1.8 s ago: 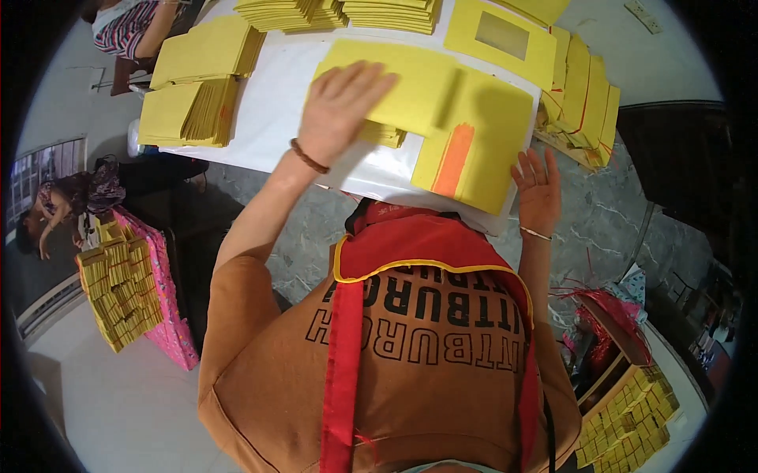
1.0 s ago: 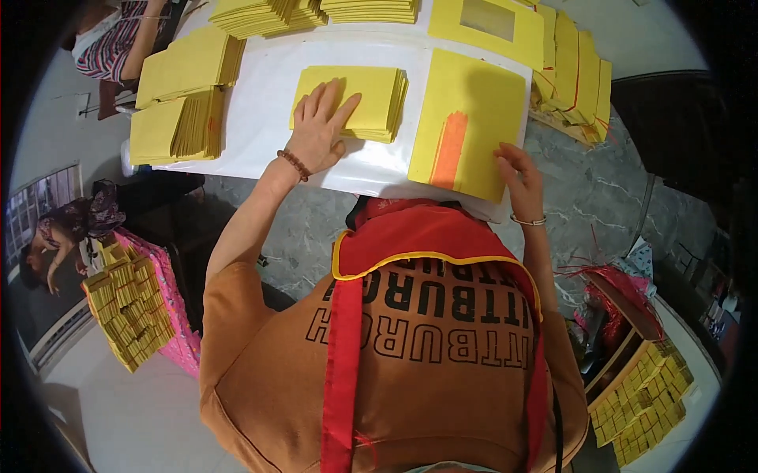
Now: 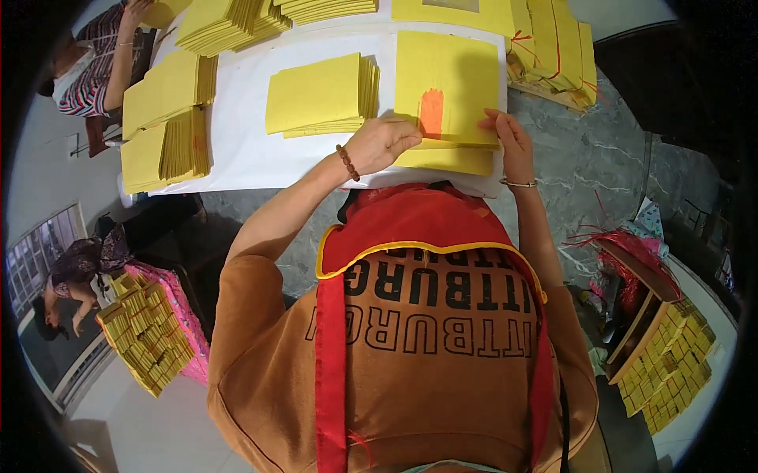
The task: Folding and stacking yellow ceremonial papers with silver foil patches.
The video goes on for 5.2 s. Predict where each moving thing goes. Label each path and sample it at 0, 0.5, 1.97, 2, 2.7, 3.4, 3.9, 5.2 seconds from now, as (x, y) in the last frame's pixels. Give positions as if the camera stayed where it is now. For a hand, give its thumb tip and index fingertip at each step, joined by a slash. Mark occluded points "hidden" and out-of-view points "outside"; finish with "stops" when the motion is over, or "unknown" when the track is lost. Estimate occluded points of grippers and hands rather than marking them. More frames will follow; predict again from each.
left hand: (420, 141)/(414, 139) (412, 139)/(412, 137) (402, 142)/(403, 139) (404, 143)/(404, 140) (429, 133)/(428, 123) (444, 87)/(447, 92) (449, 92)/(461, 98) (407, 76)/(415, 80)
right hand: (500, 117)/(485, 113) (505, 136)/(498, 125) (492, 138)/(497, 120) (493, 138)/(497, 118) (489, 119)/(481, 95) (474, 106)/(473, 93) (493, 95)/(463, 85) (492, 104)/(464, 92)

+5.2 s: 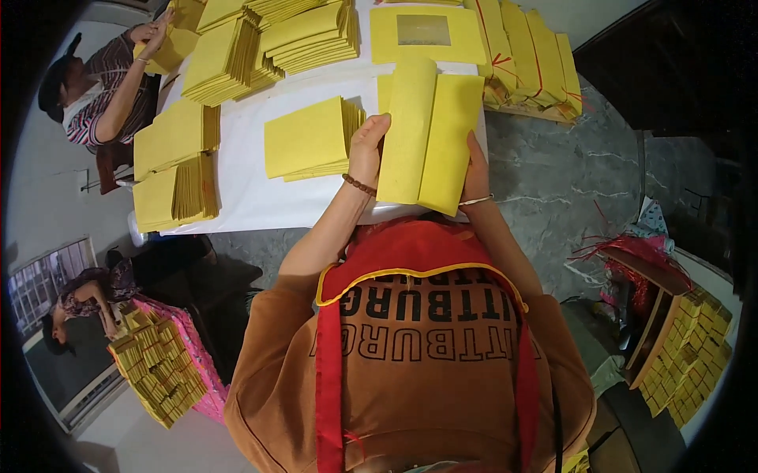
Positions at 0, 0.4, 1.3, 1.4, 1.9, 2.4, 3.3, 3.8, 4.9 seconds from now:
left hand: (387, 118)/(396, 121) (420, 127)/(427, 127) (450, 140)/(435, 114) (458, 151)/(438, 113) (447, 146)/(440, 123) (432, 141)/(429, 144) (445, 147)/(442, 134) (437, 140)/(437, 136) (440, 145)/(442, 136)
right hand: (469, 133)/(442, 125) (460, 133)/(436, 130) (456, 137)/(434, 132) (455, 138)/(436, 129) (459, 133)/(434, 129) (460, 134)/(435, 132) (455, 137)/(431, 134) (453, 135)/(428, 133) (463, 135)/(434, 128)

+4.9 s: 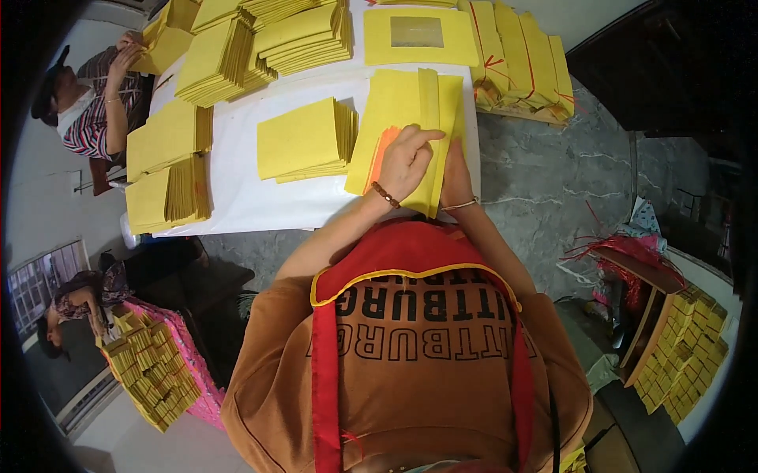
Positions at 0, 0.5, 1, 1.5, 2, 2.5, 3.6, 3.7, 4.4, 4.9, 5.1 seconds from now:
bunch of yellow paper sheets: (429, 142) (429, 141) (429, 141) (429, 142) (426, 147) (511, 154) (493, 135) (495, 137) (505, 142) (497, 143) (492, 142)
yellow sheet with orange stripe: hidden hidden hidden (419, 122) (369, 101) (460, 19) outside outside hidden hidden hidden
left hand: (432, 146)/(434, 137) (444, 150)/(429, 131) (433, 150)/(425, 134) (423, 149)/(427, 129) (371, 121)/(364, 69) (389, 74)/(421, 29) outside outside (424, 65)/(426, 50) (426, 51)/(423, 52) (423, 46)/(419, 49)
right hand: (456, 136)/(427, 129) (476, 139)/(431, 121) (477, 139)/(429, 123) (426, 152)/(428, 127) (445, 158)/(446, 122) (519, 167)/(512, 150) (512, 162)/(510, 140) (515, 162)/(514, 140) (521, 167)/(522, 147) (515, 162)/(515, 143) (512, 162)/(510, 143)

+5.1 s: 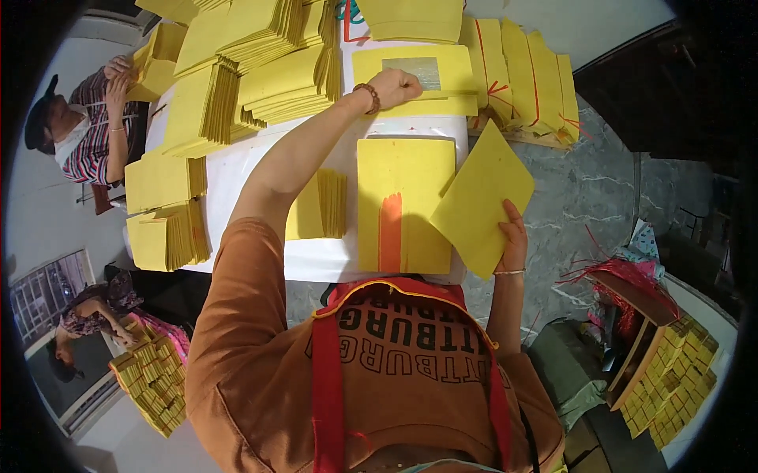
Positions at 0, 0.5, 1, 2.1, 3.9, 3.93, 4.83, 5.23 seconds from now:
bunch of yellow paper sheets: (483, 199) (478, 198) (473, 198) (433, 231) (428, 228) (428, 227) (438, 211) (440, 216)
yellow sheets with silver foil patch: (412, 74) (412, 74) (410, 70) (423, 182) (410, 190) stops
left hand: (417, 90)/(414, 92) (419, 90)/(416, 94) (416, 88)/(416, 91) (439, 211)/(436, 203) (447, 201)/(447, 190) (446, 199)/(445, 191) (446, 201)/(444, 201) (445, 203)/(447, 197)

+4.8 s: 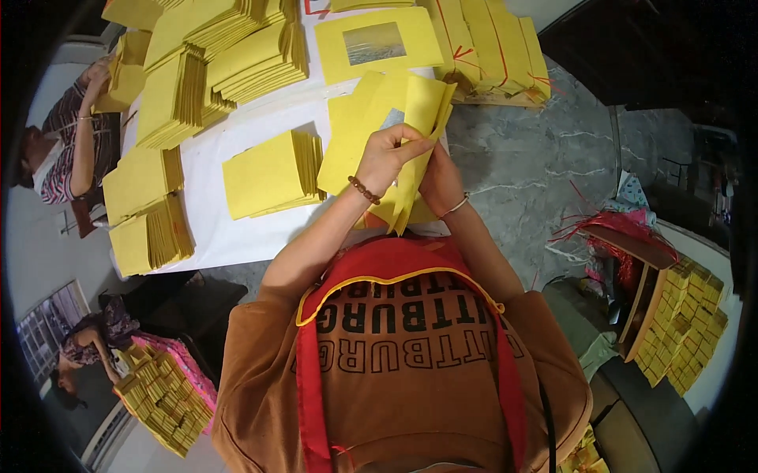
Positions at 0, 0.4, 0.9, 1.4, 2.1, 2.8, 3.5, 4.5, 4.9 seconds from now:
bunch of yellow paper sheets: (419, 160) (422, 164) (432, 160) (417, 166) (414, 170) (408, 155) (433, 169) (431, 169) (463, 164)
yellow sheets with silver foil patch: (391, 136) (391, 137) (385, 142) (384, 144) (373, 146) (397, 144) (433, 172) (431, 171) (463, 167)
single yellow sheet with silver foil patch: (375, 44) (375, 44) (375, 44) (375, 44) (375, 44) (375, 44) (375, 44) (373, 39) (371, 12)
left hand: (426, 144)/(425, 146) (425, 146)/(426, 140) (399, 128)/(400, 131) (430, 164)/(407, 115) (411, 157)/(421, 123) (423, 139)/(426, 127) (369, 74)/(376, 57) (368, 63)/(365, 61) (364, 23)/outside
right hand: (436, 137)/(413, 129) (437, 135)/(412, 130) (443, 139)/(418, 134) (432, 138)/(406, 136) (440, 140)/(409, 139) (436, 152)/(446, 128) (471, 181)/(466, 156) (470, 173)/(466, 156) (490, 174)/(487, 156)

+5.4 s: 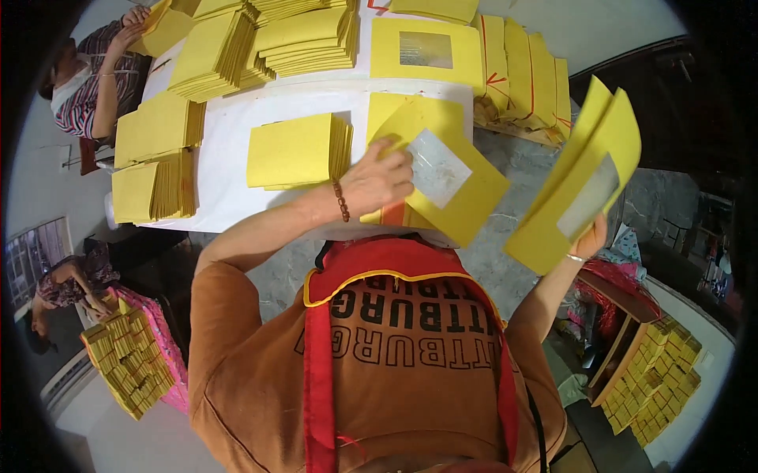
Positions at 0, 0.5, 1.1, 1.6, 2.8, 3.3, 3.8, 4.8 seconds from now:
bunch of yellow paper sheets: (577, 180) (453, 168) (454, 172) (459, 158) (448, 170) (452, 150) (449, 159) (423, 185)
yellow sheets with silver foil patch: (587, 195) (452, 172) (451, 178) (460, 169) (448, 174) (451, 154) (446, 161) (425, 195)
left hand: (396, 196)/(410, 193) (380, 147)/(399, 141) (421, 129)/(367, 79) (418, 141)/(424, 116) (393, 167)/(375, 125) (391, 147)/(383, 136) (393, 137)/(390, 121) (399, 212)/(409, 202)
right hand: (595, 215)/(596, 190) (483, 158)/(479, 142) (479, 164)/(482, 143) (509, 194)/(523, 137) (495, 207)/(502, 169) (481, 191)/(483, 174) (483, 189)/(476, 176) (463, 212)/(464, 197)

